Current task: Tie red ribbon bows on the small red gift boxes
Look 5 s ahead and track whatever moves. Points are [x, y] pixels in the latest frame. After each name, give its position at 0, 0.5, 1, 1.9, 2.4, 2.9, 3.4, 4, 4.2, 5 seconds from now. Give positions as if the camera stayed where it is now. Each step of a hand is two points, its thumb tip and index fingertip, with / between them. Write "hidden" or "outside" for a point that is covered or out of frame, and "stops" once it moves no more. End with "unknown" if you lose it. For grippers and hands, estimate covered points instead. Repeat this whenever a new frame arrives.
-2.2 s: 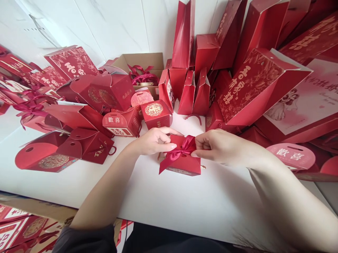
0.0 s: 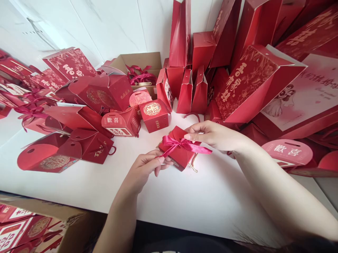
small red gift box with gold handle: [178, 149] [182, 150] [184, 152] [180, 141] [178, 143] [180, 149] [178, 149] [177, 148] [177, 149] [179, 151]
red satin ribbon bow: [180, 144] [182, 144] [187, 144] [184, 139] [181, 138] [180, 142] [179, 142] [177, 143] [178, 145] [177, 147]
left hand: [164, 157]/[156, 176] [160, 157]/[152, 161] [183, 141]/[181, 143] [174, 140]/[171, 140] [178, 144]/[164, 145] [176, 142]/[158, 143] [177, 142]/[161, 146] [175, 141]/[157, 143] [178, 143]/[156, 143] [178, 148]/[158, 147]
right hand: [186, 136]/[197, 143] [187, 127]/[190, 138] unknown

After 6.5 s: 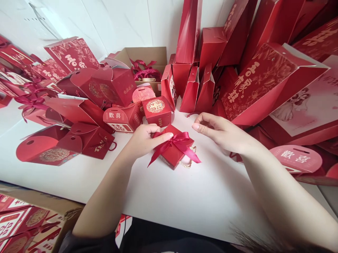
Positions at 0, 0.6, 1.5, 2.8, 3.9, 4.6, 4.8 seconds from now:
red satin ribbon bow: [174, 141] [173, 140] [175, 141] [176, 144] [182, 144] [177, 143] [175, 143]
left hand: [173, 136]/[155, 142] [171, 139]/[150, 139] [172, 134]/[160, 139] [165, 156]/[162, 170] [176, 141]/[173, 142] [172, 149]/[172, 136] [160, 163]/[167, 121]
right hand: [194, 126]/[195, 133] [187, 151]/[198, 157] [189, 130]/[185, 134] [186, 137]/[185, 145] [184, 138]/[189, 147] [188, 131]/[184, 137] [195, 122]/[186, 129]

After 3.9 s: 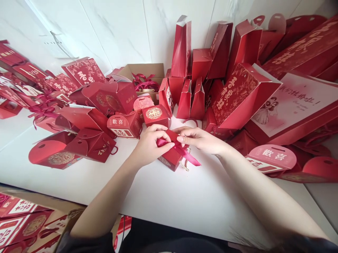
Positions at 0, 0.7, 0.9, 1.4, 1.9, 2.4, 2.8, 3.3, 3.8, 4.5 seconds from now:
small red gift box with gold handle: [174, 150] [172, 151] [171, 151] [171, 139] [160, 125] [158, 126] [161, 127] [161, 128] [162, 128] [164, 140]
red satin ribbon bow: [177, 145] [173, 145] [172, 144] [173, 134] [166, 127] [161, 126] [162, 126] [164, 128] [168, 129] [163, 141]
left hand: [172, 143]/[170, 144] [169, 150]/[169, 139] [158, 163]/[164, 126] [166, 157]/[161, 122] [157, 133]/[137, 116] [159, 137]/[136, 114] [166, 145]/[141, 115] [164, 143]/[142, 114] [162, 140]/[141, 114] [160, 146]/[157, 120]
right hand: [178, 140]/[183, 148] [181, 133]/[179, 139] [187, 126]/[181, 132] [193, 131]/[198, 136] [159, 163]/[156, 163] [182, 135]/[185, 141] [189, 132]/[192, 136] [188, 147]/[184, 149] [168, 152]/[172, 155] [196, 169]/[198, 172]

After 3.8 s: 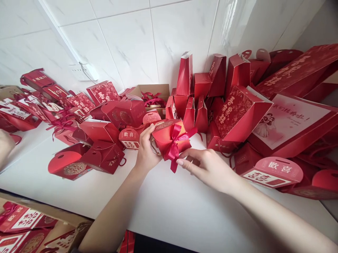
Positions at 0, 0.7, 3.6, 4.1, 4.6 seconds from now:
small red gift box with gold handle: [170, 140] [171, 151] [43, 141] stops
red satin ribbon bow: [175, 141] [171, 152] [40, 131] stops
small red gift box with rounded flaps: [71, 163] [71, 163] [71, 163] [70, 165] [113, 142]
left hand: [171, 151]/[153, 128] [169, 157]/[166, 132] unknown
right hand: [178, 162]/[182, 165] [205, 180]/[207, 184] [183, 153]/[183, 144] stops

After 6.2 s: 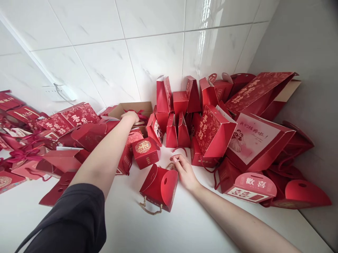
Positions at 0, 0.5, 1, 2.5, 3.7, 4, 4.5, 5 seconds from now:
long red satin ribbon: hidden [142, 121] [151, 160] [164, 157] [161, 160] [162, 164] [162, 163] [159, 161]
right hand: [175, 158]/[172, 161] [174, 159]/[172, 158] [158, 142]/[160, 148] [180, 140]/[177, 138] [164, 188]/[162, 189] [171, 194]/[165, 199] [165, 160]/[171, 176] [169, 157]/[177, 170]

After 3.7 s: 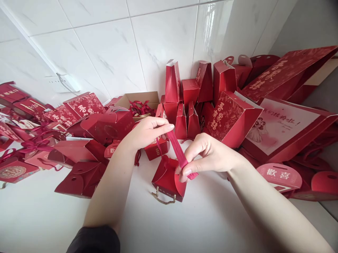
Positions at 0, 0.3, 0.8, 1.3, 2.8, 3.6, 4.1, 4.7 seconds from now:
long red satin ribbon: [177, 148] [178, 153] [179, 151] [177, 148] [178, 144] [182, 148] [179, 137] [159, 133]
left hand: [176, 126]/[161, 136] [167, 126]/[159, 135] [188, 145]/[178, 157] [170, 160]/[167, 166] [173, 134]/[159, 144] [192, 138]/[187, 152] [175, 139]/[164, 145] [148, 130]/[143, 138]
right hand: [185, 176]/[181, 178] [194, 183]/[186, 188] [184, 147]/[189, 165] [187, 144]/[195, 159] [185, 159]/[187, 164] [188, 140]/[199, 150] [188, 132]/[195, 142] [197, 150]/[198, 155]

